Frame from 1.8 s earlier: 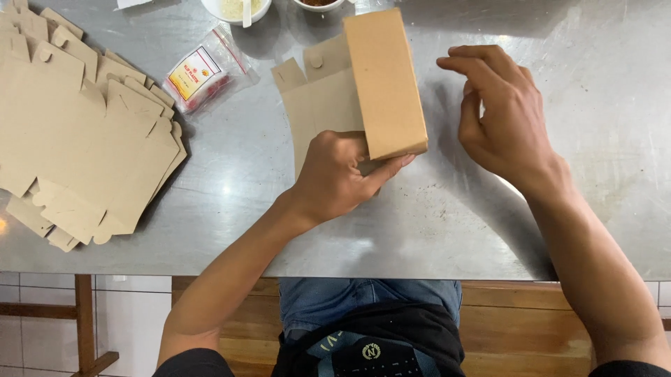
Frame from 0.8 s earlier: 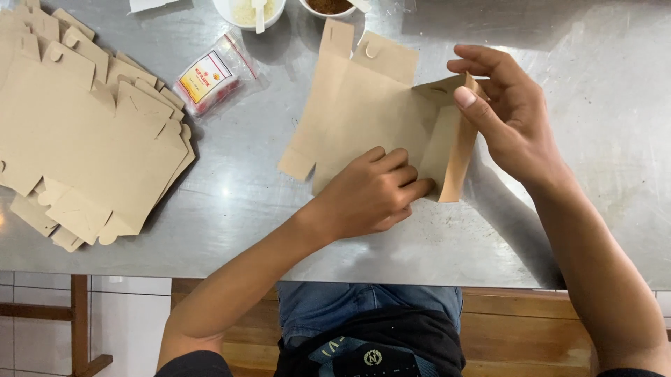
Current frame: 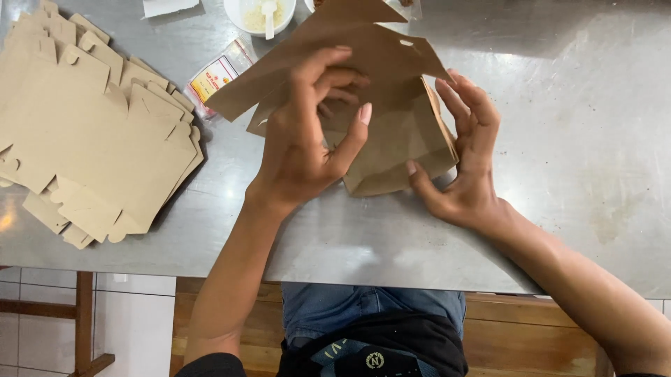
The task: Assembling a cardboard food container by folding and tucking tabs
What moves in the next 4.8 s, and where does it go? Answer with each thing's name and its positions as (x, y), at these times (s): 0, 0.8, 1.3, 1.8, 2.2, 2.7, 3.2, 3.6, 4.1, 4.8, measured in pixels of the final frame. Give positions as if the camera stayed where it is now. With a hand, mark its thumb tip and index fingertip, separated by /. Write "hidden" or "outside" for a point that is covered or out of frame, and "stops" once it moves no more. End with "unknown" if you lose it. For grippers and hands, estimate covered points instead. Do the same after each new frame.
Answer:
brown cardboard food box: (372, 105) (368, 118) (361, 128) (342, 123) (352, 118) (351, 122) (353, 125) (347, 130) (345, 128) (342, 116)
left hand: (368, 112)/(344, 61) (402, 142)/(378, 91) (427, 162)/(371, 112) (411, 146)/(371, 118) (413, 149)/(388, 135) (416, 148)/(393, 138) (418, 151)/(400, 136) (418, 150)/(400, 137) (410, 143)/(397, 133) (405, 137)/(389, 118)
right hand: (413, 162)/(463, 88) (418, 137)/(468, 65) (451, 119)/(448, 119) (441, 132)/(442, 125) (456, 123)/(452, 121) (442, 126)/(442, 125) (440, 129)/(438, 128) (429, 134)/(438, 130) (428, 145)/(419, 130) (427, 143)/(417, 124)

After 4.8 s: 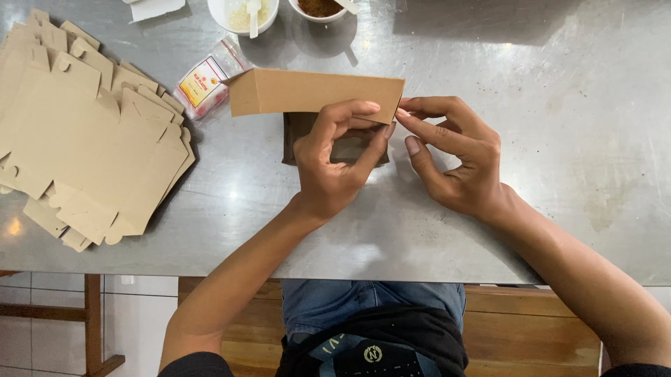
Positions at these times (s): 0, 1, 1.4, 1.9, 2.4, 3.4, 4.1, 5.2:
brown cardboard food box: (325, 110) (339, 103) (399, 93) (452, 82) (444, 97) (463, 75) (464, 79) (458, 93)
left hand: (389, 129)/(371, 110) (401, 149)/(374, 116) (392, 142)/(380, 125) (367, 112)/(354, 75) (359, 105)/(360, 97) (396, 129)/(395, 121) (391, 127)/(389, 120) (396, 126)/(384, 110)
right hand: (411, 134)/(400, 115) (400, 141)/(433, 106) (468, 81)/(497, 48) (520, 52)/(532, 20) (489, 138)/(501, 100) (422, 116)/(427, 127) (412, 130)/(426, 133) (420, 141)/(407, 128)

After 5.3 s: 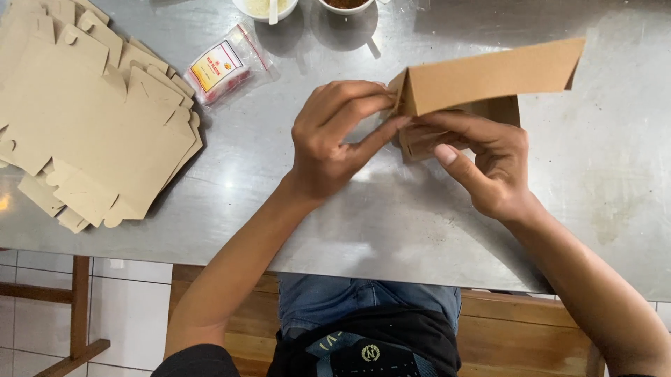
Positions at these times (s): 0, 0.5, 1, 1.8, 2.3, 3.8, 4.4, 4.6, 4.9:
brown cardboard food box: (477, 96) (409, 93) (415, 101) (384, 106) (385, 103) (381, 93) (376, 113) (380, 126) (383, 126)
left hand: (404, 114)/(394, 99) (334, 61)/(334, 54) (348, 66)/(342, 77) (325, 52)/(325, 50) (323, 58)/(320, 34) (356, 125)/(370, 76) (332, 159)/(353, 103) (341, 200)/(359, 80) (344, 186)/(356, 80)
right hand: (433, 145)/(418, 118) (397, 167)/(386, 153) (436, 160)/(409, 164) (434, 130)/(476, 69) (434, 131)/(477, 74) (442, 38)/(442, 51) (408, 3)/outside outside (441, 4)/outside

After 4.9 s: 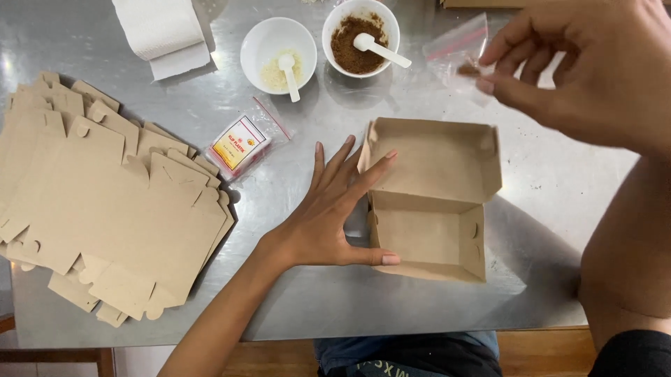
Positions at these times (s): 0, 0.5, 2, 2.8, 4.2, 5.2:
brown cardboard food box: (430, 199) (397, 145) (412, 166) (414, 175) (423, 172) (423, 141)
small zip bag of brown powder: (461, 59) (409, 170) (380, 211) stops
small zip bag of pale powder: hidden hidden hidden outside (404, 206) (387, 187)
left hand: (396, 261)/(395, 155) (396, 232)/(351, 126) (384, 246)/(372, 139) (377, 255)/(376, 149) (387, 259)/(385, 152) (370, 215)/(326, 151)
right hand: (478, 80)/(487, 62) (423, 188)/(430, 198) (431, 127)/(428, 128) (410, 19)/(376, 0) (423, 213)/(422, 218) (487, 117)/(490, 54)

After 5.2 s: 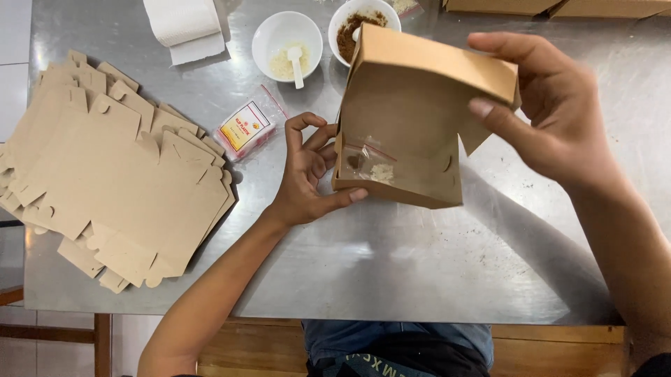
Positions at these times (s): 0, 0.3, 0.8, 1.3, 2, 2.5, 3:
brown cardboard food box: (414, 124) (397, 147) (376, 147) (378, 138) (375, 134) stops
left hand: (362, 194)/(324, 131) (348, 173)/(317, 124) (319, 149)/(290, 129) (399, 237)/(341, 124) (392, 201)/(351, 132) (393, 201)/(357, 129) (397, 193)/(356, 126)
right hand: (473, 103)/(478, 44) (438, 166)/(435, 103) (411, 189)/(408, 120) (416, 168)/(415, 111) (410, 169)/(413, 112) (405, 171)/(406, 120) (402, 173)/(402, 125)

